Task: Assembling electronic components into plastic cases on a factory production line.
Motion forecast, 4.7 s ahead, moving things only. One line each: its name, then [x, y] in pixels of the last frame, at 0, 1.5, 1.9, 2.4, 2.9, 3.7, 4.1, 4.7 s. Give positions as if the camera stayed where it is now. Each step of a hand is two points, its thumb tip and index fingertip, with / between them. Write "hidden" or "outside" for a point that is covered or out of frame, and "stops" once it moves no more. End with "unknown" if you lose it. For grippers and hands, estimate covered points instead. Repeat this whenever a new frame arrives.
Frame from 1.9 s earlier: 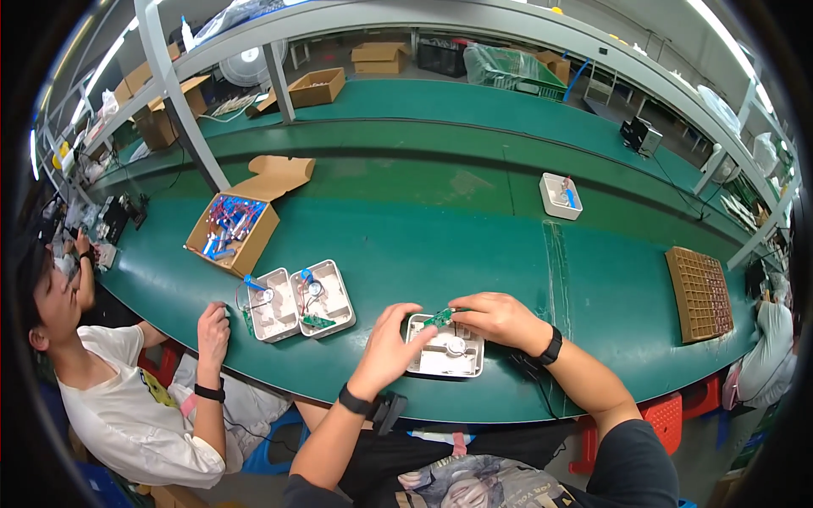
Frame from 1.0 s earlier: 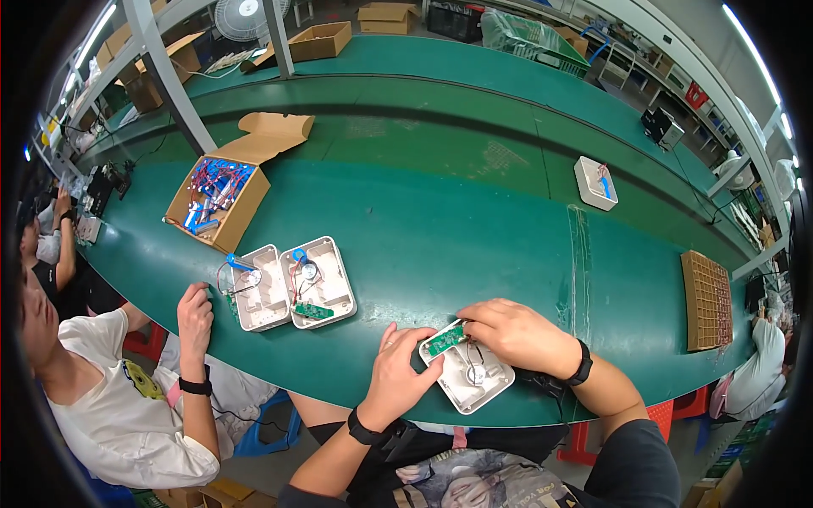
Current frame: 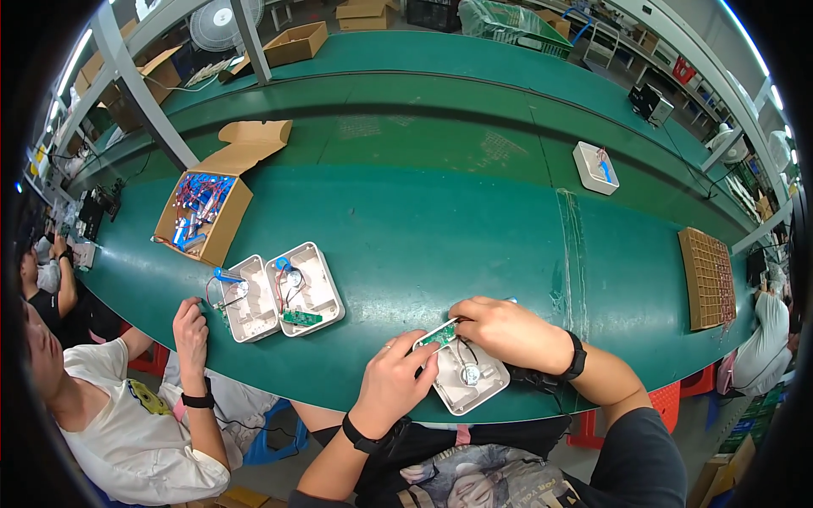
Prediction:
white plastic case: [462, 370] hidden [451, 370] [451, 368] [450, 367] [522, 165] [548, 152] [572, 162]
white plastic case: [305, 290] [305, 290] [305, 290] [305, 290] [305, 290] [323, 302] [379, 335] [402, 352]
green circuit board: [301, 317] [301, 317] [301, 317] [301, 317] [301, 317] [306, 323] [348, 330] [358, 301]
blue battery: hidden [478, 357] [470, 359] [465, 349] [463, 348] [536, 165] [562, 155] [577, 163]
blue battery: [282, 264] [282, 264] [282, 264] [282, 264] [282, 264] [308, 265] [401, 304] [406, 289]
right hand: [472, 337]/[466, 330] [479, 350]/[471, 330] [479, 349]/[470, 327] [461, 409]/[478, 346] [459, 397]/[473, 334] [503, 190]/[535, 150] [510, 180]/[530, 151] [404, 309]/[397, 288]

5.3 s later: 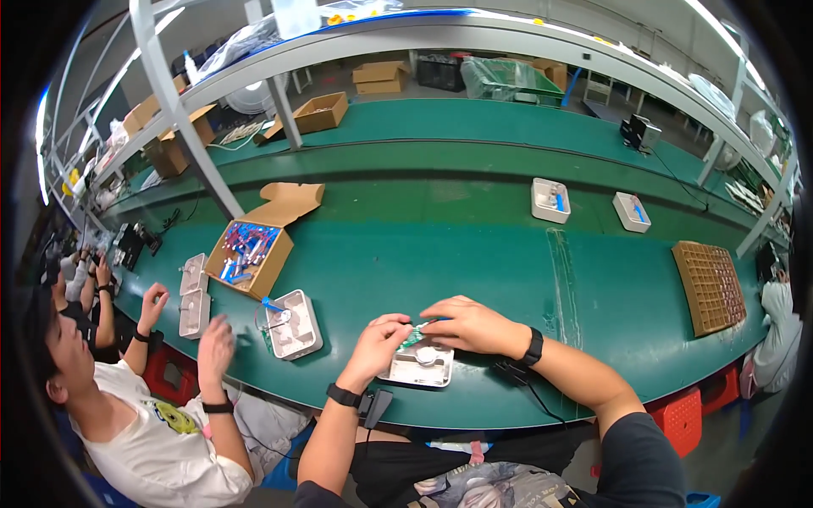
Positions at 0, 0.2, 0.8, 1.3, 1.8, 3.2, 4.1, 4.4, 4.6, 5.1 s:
white plastic case: [419, 361] [417, 357] [439, 362] [439, 365] [440, 368] [440, 362] [445, 361] [443, 360] [437, 360] [435, 360]
green circuit board: [413, 335] [421, 335] [433, 335] [427, 349] [426, 354] [429, 347] stops
blue battery: hidden hidden hidden hidden hidden [462, 321] [459, 324] [460, 328] [452, 349] [481, 310]
left hand: [407, 329]/[409, 332] [408, 349]/[398, 333] [429, 373]/[424, 341] [432, 371]/[428, 345] [432, 368]/[430, 357] stops
right hand: [437, 343]/[424, 330] [445, 344]/[439, 336] [464, 339]/[460, 331] [460, 349]/[453, 340] [457, 355]/[450, 347] [470, 370]/[467, 353] [465, 332]/[458, 318] [464, 341]/[457, 326] [457, 357]/[450, 341] [459, 355]/[450, 339]

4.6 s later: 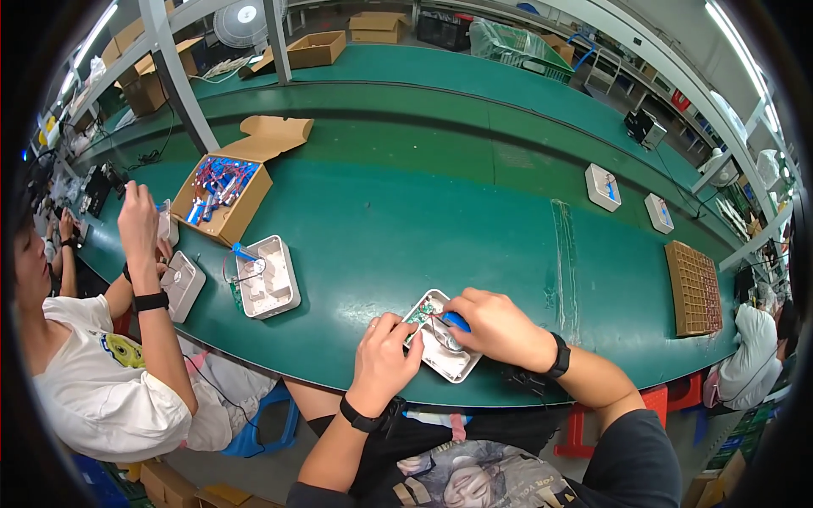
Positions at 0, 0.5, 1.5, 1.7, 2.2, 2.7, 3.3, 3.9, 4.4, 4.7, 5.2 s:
white plastic case: [443, 337] [441, 336] [545, 206] [554, 168] [599, 182] stops
white plastic case: [267, 277] [267, 277] [269, 276] [262, 285] [354, 287] [398, 297] [403, 301] [403, 301] [408, 294] [420, 301] [425, 306]
green circuit board: [236, 293] [236, 293] hidden hidden [321, 268] [393, 253] [381, 255] [383, 260] [416, 260] [435, 266] [450, 267]
blue battery: [455, 321] [491, 280] [552, 202] [563, 166] [608, 185] stops
blue battery: [244, 253] [244, 253] [247, 252] [238, 263] [361, 247] [451, 243] [456, 243] [452, 248] [447, 252] stops
left hand: [417, 334]/[414, 330] [420, 334]/[417, 330] [303, 321]/[280, 295] [296, 328]/[270, 304] [354, 343]/[341, 323] [363, 325]/[358, 312] [367, 253]/[371, 246] [379, 265]/[385, 246] [387, 321]/[363, 290] [394, 321]/[373, 301] [399, 327]/[380, 312]
right hand: [453, 329]/[447, 310] [454, 326]/[444, 307] [516, 240]/[533, 213] [536, 181]/[556, 181] [459, 231]/[455, 208] [425, 258]/[417, 240] [430, 267]/[423, 254] [400, 270]/[394, 256] [429, 269]/[427, 262] [448, 272]/[447, 264] [468, 279]/[466, 271]

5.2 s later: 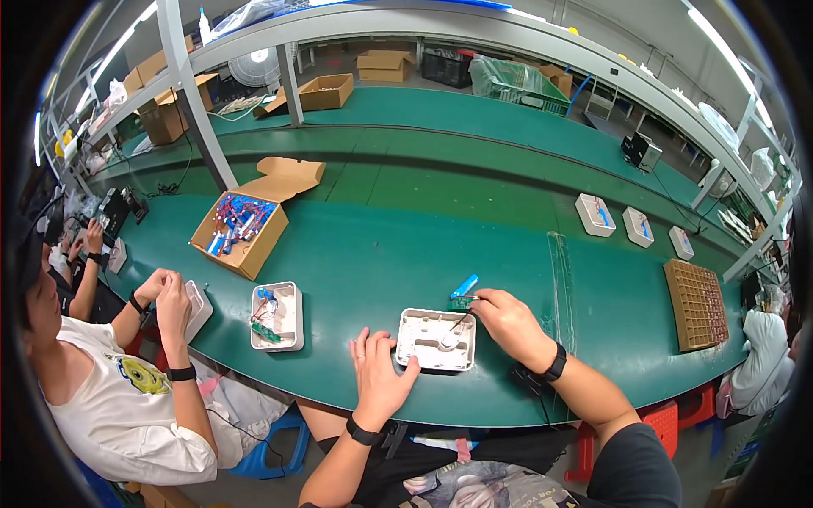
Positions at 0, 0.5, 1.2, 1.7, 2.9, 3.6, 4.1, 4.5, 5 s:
white plastic case: [436, 339] [440, 343] [451, 368] [451, 374] [453, 381] [451, 380] [445, 372] stops
green circuit board: [460, 304] [459, 315] [457, 316] [436, 356] [437, 358] [435, 356] [429, 351] stops
blue battery: [465, 286] [465, 286] [465, 286] [465, 286] [465, 286] [465, 286] [458, 308] [451, 345] [449, 360]
left hand: [411, 359]/[393, 345] [420, 365]/[399, 350] [426, 374]/[420, 350] [428, 378]/[425, 352] [429, 373]/[433, 362] [429, 372]/[432, 362] [419, 370]/[419, 363] stops
right hand: [477, 314]/[475, 307] [479, 316]/[479, 309] [477, 327]/[477, 319] [462, 355]/[457, 346] [465, 359]/[464, 353] [463, 358]/[457, 352] [464, 328]/[451, 312] [457, 369]/[453, 348] [454, 364]/[450, 351]

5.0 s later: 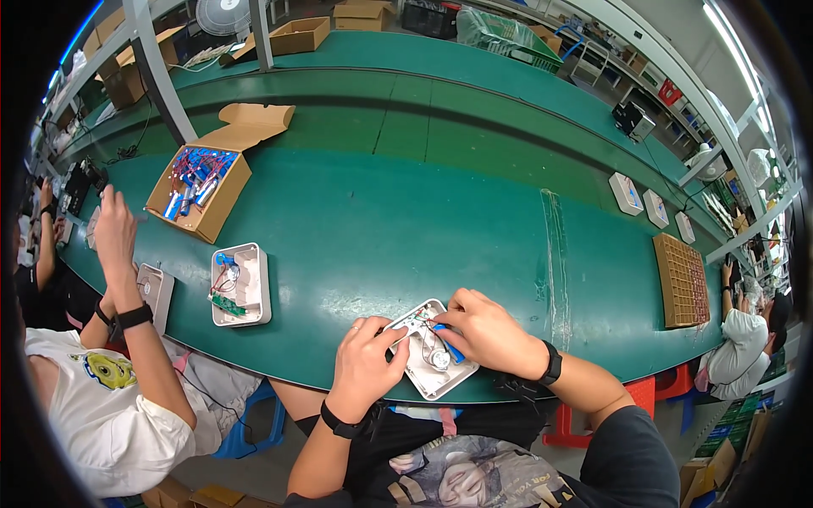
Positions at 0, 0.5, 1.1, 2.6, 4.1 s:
right hand: [442, 334]/[437, 320] [438, 390]/[449, 330] [425, 400]/[448, 326] [442, 367]/[431, 362] [447, 360]/[447, 352]

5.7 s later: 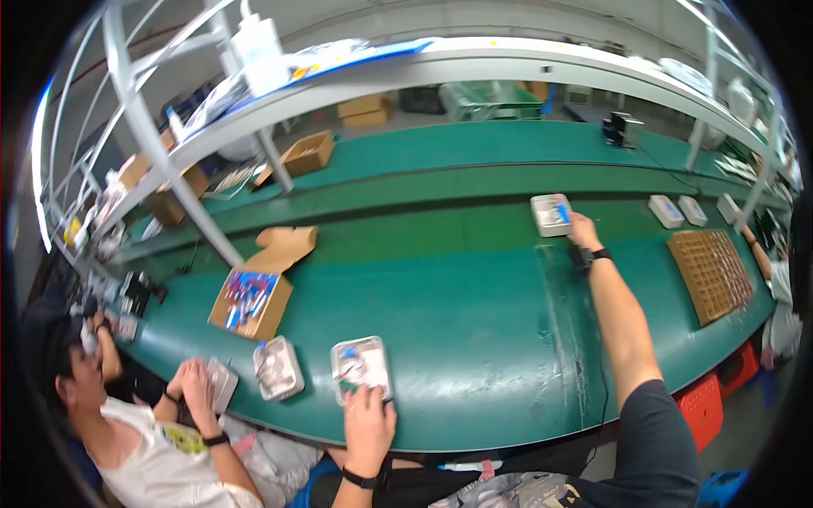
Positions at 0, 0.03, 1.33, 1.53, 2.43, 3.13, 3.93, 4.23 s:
white plastic case: [361, 370] [367, 369] [425, 361] [425, 361] [424, 363] [451, 390] [452, 397] [452, 397]
green circuit board: [353, 384] [353, 384] [425, 341] [422, 340] [408, 342] [381, 347] [370, 350] [378, 350]
blue battery: [349, 353] [357, 352] [449, 327] [444, 334] hidden [413, 339] hidden hidden
left hand: [384, 408]/[374, 390] [393, 408]/[386, 390] [396, 363]/[394, 353] [406, 357]/[402, 347] [410, 354]/[405, 340] [434, 394]/[423, 370] [433, 398]/[425, 379] [431, 398]/[427, 380]
right hand: [557, 219]/[554, 215] [563, 212]/[558, 213] [439, 332]/[427, 323] [441, 332]/[430, 325] [443, 351]/[435, 344] [448, 360]/[444, 354] [454, 378]/[448, 371] [455, 377]/[448, 371]

